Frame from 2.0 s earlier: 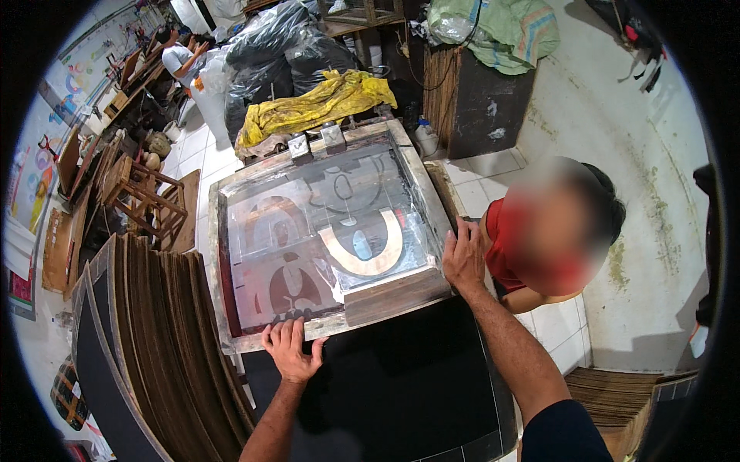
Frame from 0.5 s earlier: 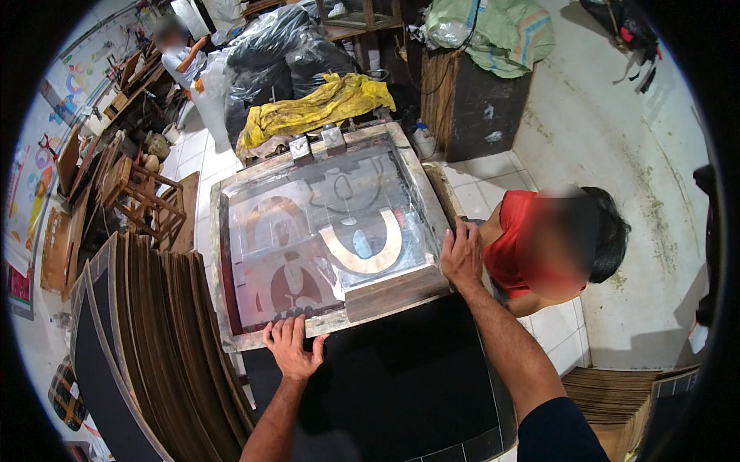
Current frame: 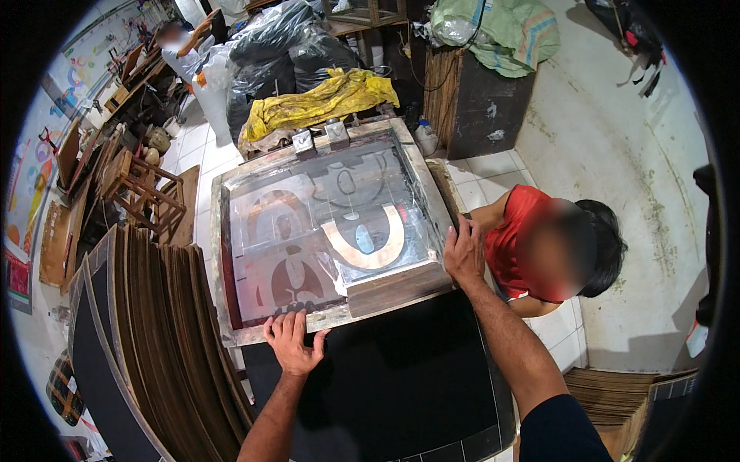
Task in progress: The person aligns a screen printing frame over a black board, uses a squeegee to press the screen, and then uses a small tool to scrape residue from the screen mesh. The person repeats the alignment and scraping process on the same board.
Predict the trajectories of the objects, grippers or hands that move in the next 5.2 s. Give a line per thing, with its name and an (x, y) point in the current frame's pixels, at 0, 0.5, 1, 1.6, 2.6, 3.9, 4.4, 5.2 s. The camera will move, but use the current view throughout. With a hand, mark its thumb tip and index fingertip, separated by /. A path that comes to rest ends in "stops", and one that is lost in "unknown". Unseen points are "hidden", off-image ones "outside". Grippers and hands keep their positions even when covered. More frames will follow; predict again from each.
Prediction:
right hand: (450, 229)/(462, 215) (451, 228)/(462, 215) (450, 228)/(461, 216) (449, 228)/(461, 216) (446, 227)/(455, 213) (611, 415)/(612, 409) unknown

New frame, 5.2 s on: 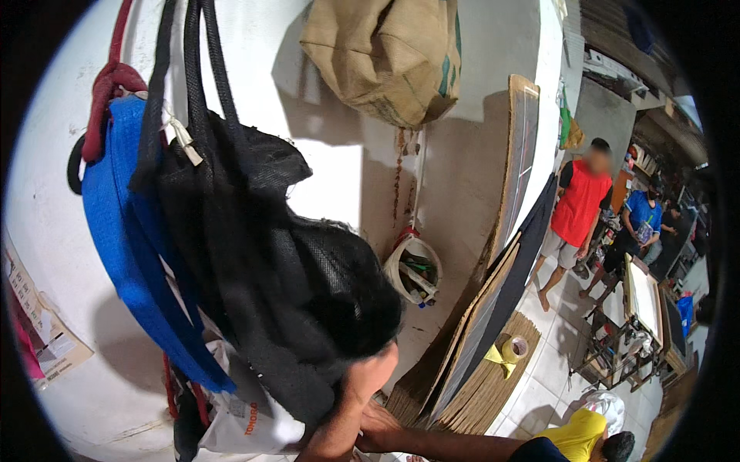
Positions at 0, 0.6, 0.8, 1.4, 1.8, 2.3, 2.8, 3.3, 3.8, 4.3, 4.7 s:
green-handled thread snips: (421, 267) (421, 267) (421, 267) (394, 336) (392, 342) (511, 294) (362, 419) outside outside hidden hidden
white plastic tool cup: (413, 270) (406, 319) (386, 343) (384, 380) (378, 376) (387, 341) (431, 302) hidden hidden hidden hidden
left hand: (392, 345)/(368, 311) (421, 340)/(378, 297) (415, 375)/(357, 318) (408, 410)/(358, 348) (406, 407)/(350, 345) (399, 370)/(348, 316) outside/(352, 461) unknown
right hand: (349, 435)/(336, 413) (489, 376)/(470, 361) (432, 356)/(431, 340) (417, 382)/(437, 366) (416, 377)/(429, 359) (580, 313)/(570, 311) (439, 435)/(437, 442) outside unknown

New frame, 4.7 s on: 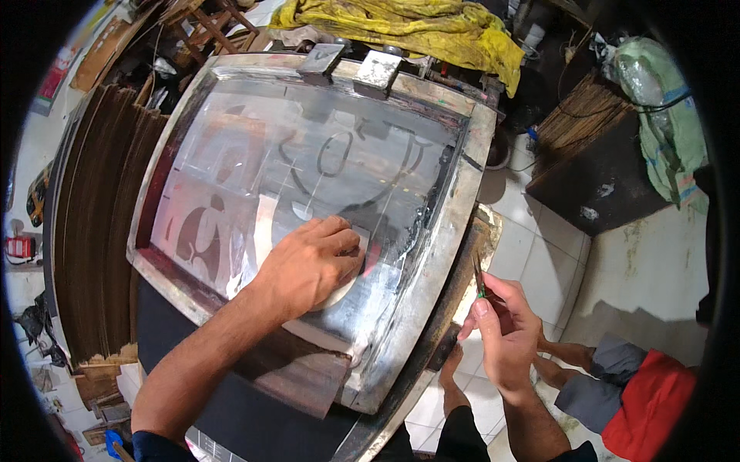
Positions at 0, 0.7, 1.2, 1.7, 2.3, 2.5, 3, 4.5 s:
green-handled thread snips: (480, 286) (454, 282) (459, 280) (458, 283) (458, 290) (477, 292) (480, 290) (472, 299)
left hand: (347, 271)/(358, 255) (351, 273)/(357, 260) (340, 274)/(353, 258) (339, 271)/(351, 262) (348, 265)/(355, 254) (320, 216)/(336, 196) (353, 270)/(363, 257) (353, 274)/(374, 260)
right hand: (474, 305)/(476, 275) (454, 296)/(456, 264) (457, 295)/(462, 262) (456, 297)/(461, 264) (458, 305)/(460, 273) (472, 300)/(472, 270) (475, 297)/(475, 268) (480, 307)/(474, 281)

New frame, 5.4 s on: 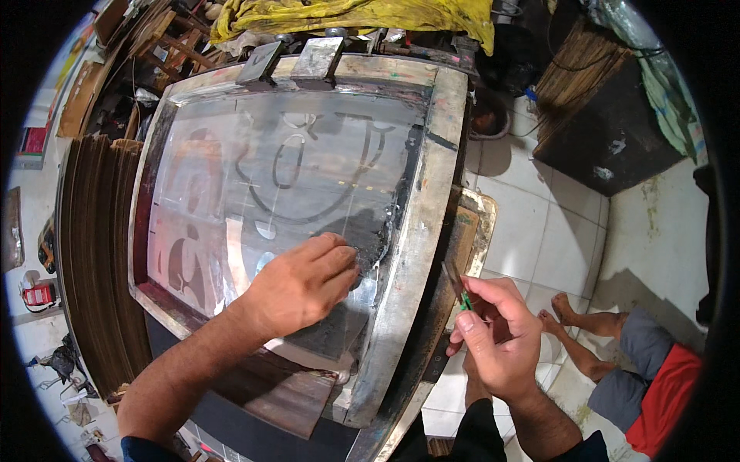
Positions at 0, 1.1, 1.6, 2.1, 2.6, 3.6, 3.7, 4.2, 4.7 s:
green-handled thread snips: (462, 296) (382, 286) (375, 281) (373, 276) (376, 275) (409, 251) (409, 250) (401, 242) (391, 261)
left hand: (338, 287)/(352, 269) (348, 280)/(357, 259) (352, 278)/(359, 259) (353, 277)/(362, 258) (356, 279)/(362, 264) (355, 280)/(361, 260) (356, 283)/(361, 262) (364, 278)/(368, 264) (357, 283)/(360, 267)
right hand: (461, 318)/(461, 280) (396, 310)/(394, 280) (391, 303)/(391, 283) (397, 297)/(404, 296) (396, 291)/(405, 291) (421, 271)/(416, 243) (425, 271)/(417, 236) (425, 260)/(415, 230) (402, 281)/(401, 250)

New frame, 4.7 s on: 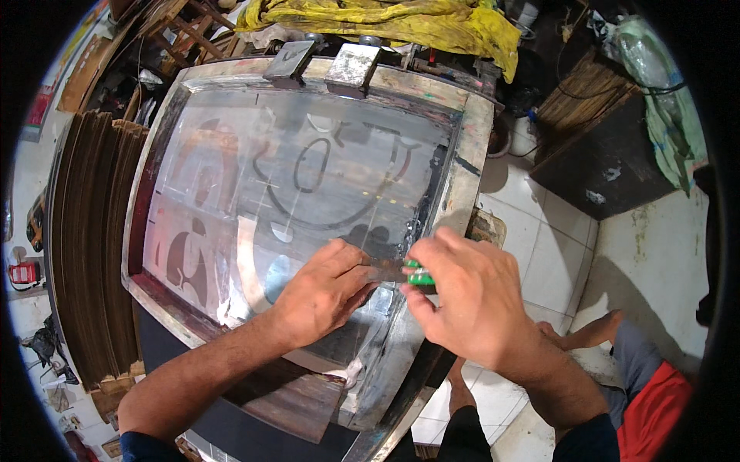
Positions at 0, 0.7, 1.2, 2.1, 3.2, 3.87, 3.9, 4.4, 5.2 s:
green-handled thread snips: (409, 273) (395, 255) (388, 261) (523, 169) (532, 200) (520, 199) (519, 198) (383, 273) (373, 252)
left hand: (369, 291)/(375, 276) (371, 286)/(373, 275) (369, 287)/(373, 275) (369, 294)/(377, 276) (371, 301)/(368, 279) (367, 291)/(369, 272) (365, 290)/(369, 272) (382, 444)/(352, 412) (425, 391)/(421, 374)
right hand: (418, 292)/(421, 263) (413, 240)/(403, 243) (411, 257)/(395, 258) (528, 169)/(521, 143) (536, 200)/(533, 193) (522, 196)/(514, 182) (514, 204)/(505, 181) (395, 275)/(397, 258) (390, 245)/(384, 239)

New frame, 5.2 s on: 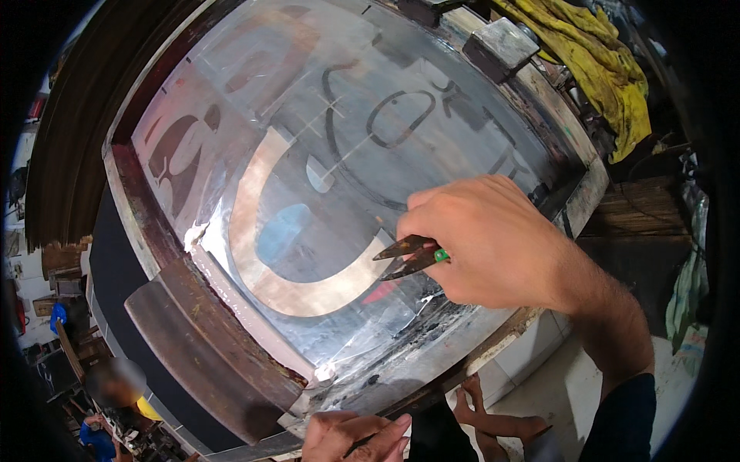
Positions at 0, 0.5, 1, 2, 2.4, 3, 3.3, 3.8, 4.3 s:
green-handled thread snips: (416, 256) (397, 246) (389, 240) (374, 223) (362, 223) (356, 218) (363, 213) (366, 200) (360, 190)
right hand: (440, 259)/(436, 248) (421, 239)/(407, 233) (421, 227)/(391, 223) (394, 210)/(373, 205) (382, 220)/(366, 211) (372, 217)/(362, 205) (379, 211)/(368, 199) (383, 200)/(367, 188) (378, 190)/(363, 179)

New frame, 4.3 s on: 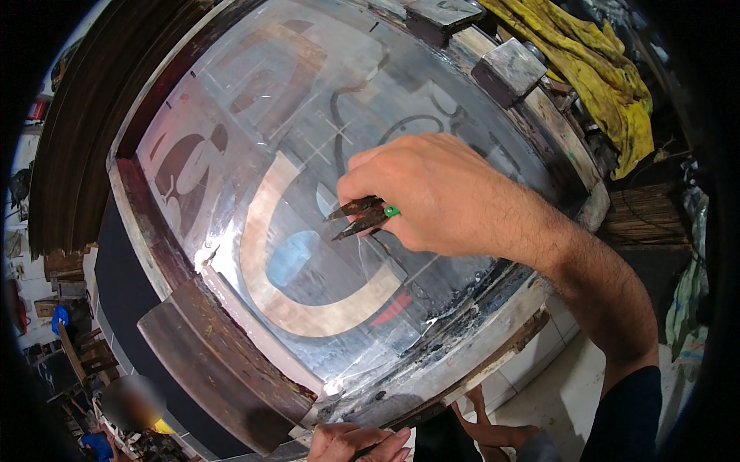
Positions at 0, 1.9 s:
green-handled thread snips: (368, 215) (340, 204)
right hand: (386, 215)/(371, 205) (345, 201)/(332, 200)

